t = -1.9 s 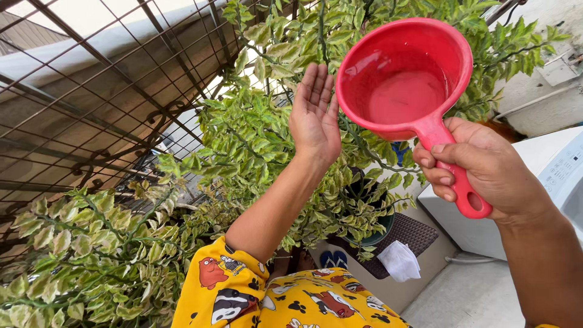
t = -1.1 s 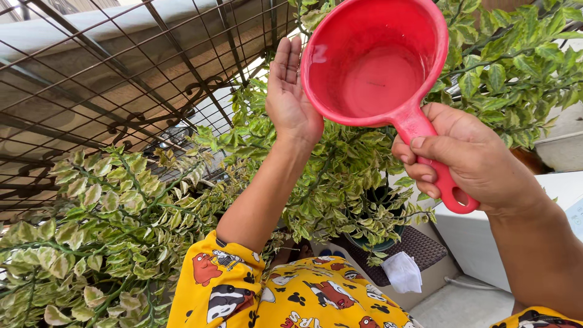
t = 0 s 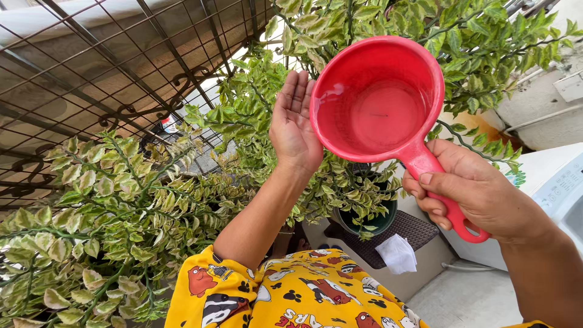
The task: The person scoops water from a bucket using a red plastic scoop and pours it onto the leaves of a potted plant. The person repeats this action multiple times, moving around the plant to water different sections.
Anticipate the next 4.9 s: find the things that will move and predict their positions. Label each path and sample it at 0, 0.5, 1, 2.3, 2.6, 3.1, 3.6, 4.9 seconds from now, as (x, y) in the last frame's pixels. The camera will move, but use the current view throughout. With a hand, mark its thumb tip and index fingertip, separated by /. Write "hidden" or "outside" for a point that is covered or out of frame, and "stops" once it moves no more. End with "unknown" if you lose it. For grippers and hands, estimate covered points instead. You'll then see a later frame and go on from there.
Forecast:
red plastic water scoop: (383, 113) (430, 113) (482, 95) outside outside outside outside (373, 86)
left hand: (279, 93)/(294, 74) (327, 86)/(345, 71) (348, 60)/(364, 41) outside outside outside outside (250, 77)/(263, 51)
right hand: (424, 175)/(412, 170) (462, 178)/(443, 166) (504, 169)/(485, 154) (570, 43)/(550, 37) (546, 15)/(531, 10) outside (448, 64)/(434, 52) (404, 154)/(393, 145)

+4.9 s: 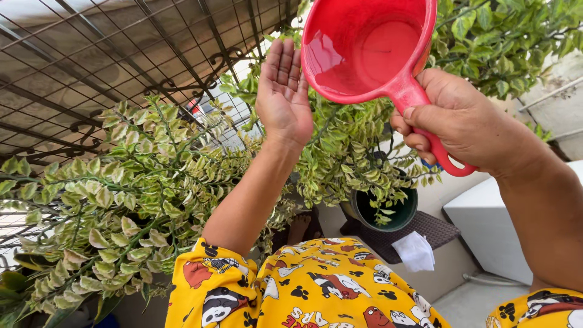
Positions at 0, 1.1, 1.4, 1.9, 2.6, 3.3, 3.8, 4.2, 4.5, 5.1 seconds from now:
red plastic water scoop: (375, 55) (495, 77) (515, 73) (461, 63) (376, 69) (438, 64) (435, 67) (453, 70) (461, 72) (497, 70)
left hand: (266, 63)/(277, 41) (361, 71)/(374, 54) (365, 65)/(379, 47) (318, 61)/(332, 41) (262, 68)/(277, 50) (291, 64)/(307, 46) (301, 67)/(316, 49) (313, 69)/(328, 52) (324, 64)/(341, 48) (363, 57)/(381, 42)
right hand: (406, 115)/(396, 108) (519, 135)/(501, 113) (534, 137)/(516, 122) (485, 124)/(471, 112) (405, 133)/(395, 124) (452, 128)/(441, 113) (453, 131)/(441, 116) (470, 140)/(459, 126) (477, 142)/(466, 128) (509, 147)/(502, 133)

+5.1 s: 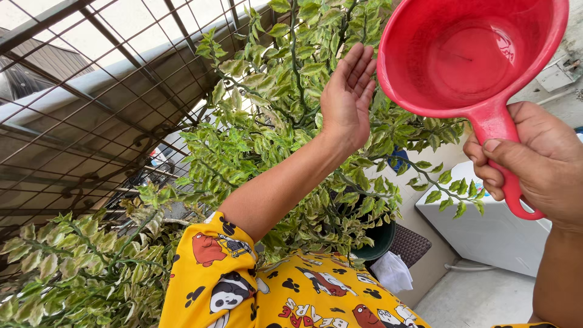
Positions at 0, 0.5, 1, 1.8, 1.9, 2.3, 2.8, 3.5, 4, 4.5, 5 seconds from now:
red plastic water scoop: (474, 67) (513, 46) (554, 23) outside outside outside (559, 1) (538, 26) (483, 25) (433, 23) (390, 32)
left hand: (340, 61)/(358, 45) (368, 37)/(388, 19) (362, 22)/(382, 2) outside outside outside (362, 1)/outside (362, 6)/outside (339, 21)/(356, 8) (299, 23)/(316, 10) (259, 37)/(276, 22)
right hand: (492, 145)/(484, 131) (528, 129)/(506, 110) (557, 106)/(549, 91) (558, 53)/(544, 28) (554, 47)/(540, 27) (538, 46)/(524, 21) (572, 61)/(555, 31) (561, 93)/(537, 79) (513, 81)/(496, 65) (474, 76)/(459, 53) (431, 76)/(424, 60)

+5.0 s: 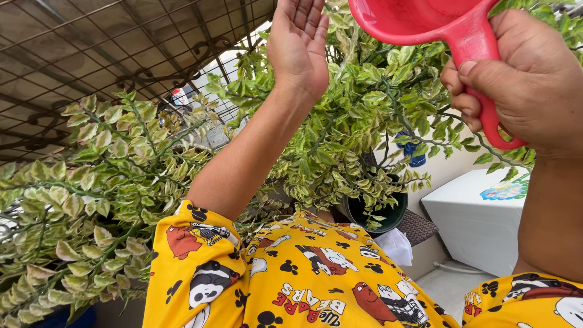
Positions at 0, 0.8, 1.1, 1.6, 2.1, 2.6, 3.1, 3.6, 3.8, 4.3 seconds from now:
red plastic water scoop: (432, 11) (372, 50) (402, 65) (467, 73) (507, 69) (530, 66) (507, 58) (448, 59) (428, 60) (403, 71)
left hand: (281, 0)/outside (231, 30)/(250, 11) (253, 43)/(275, 22) (305, 42)/(328, 32) (339, 30)/(363, 26) (359, 26)/(381, 25) (333, 26)/(355, 18) (293, 37)/(312, 25) (279, 43)/(296, 25) (265, 50)/(284, 28)
right hand: (466, 64)/(461, 46) (408, 113)/(403, 95) (440, 135)/(434, 118) (497, 138)/(492, 117) (527, 134)/(514, 127) (549, 134)/(533, 113) (530, 124)/(524, 101) (477, 121)/(472, 101) (457, 125)/(453, 106) (437, 141)/(435, 128)

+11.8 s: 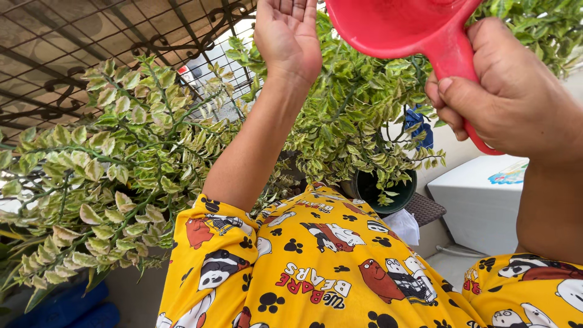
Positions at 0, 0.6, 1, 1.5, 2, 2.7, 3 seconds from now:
red plastic water scoop: (412, 16) (483, 38) (538, 40) (561, 18) (560, 5) outside outside
left hand: outside (324, 23)/outside (371, 1)/outside outside outside outside outside
right hand: (444, 85)/(437, 51) (502, 123)/(498, 99) (542, 127)/(545, 107) (566, 107)/(569, 87) (565, 95)/(569, 68) (521, 67)/(526, 31) (535, 64)/(539, 32)

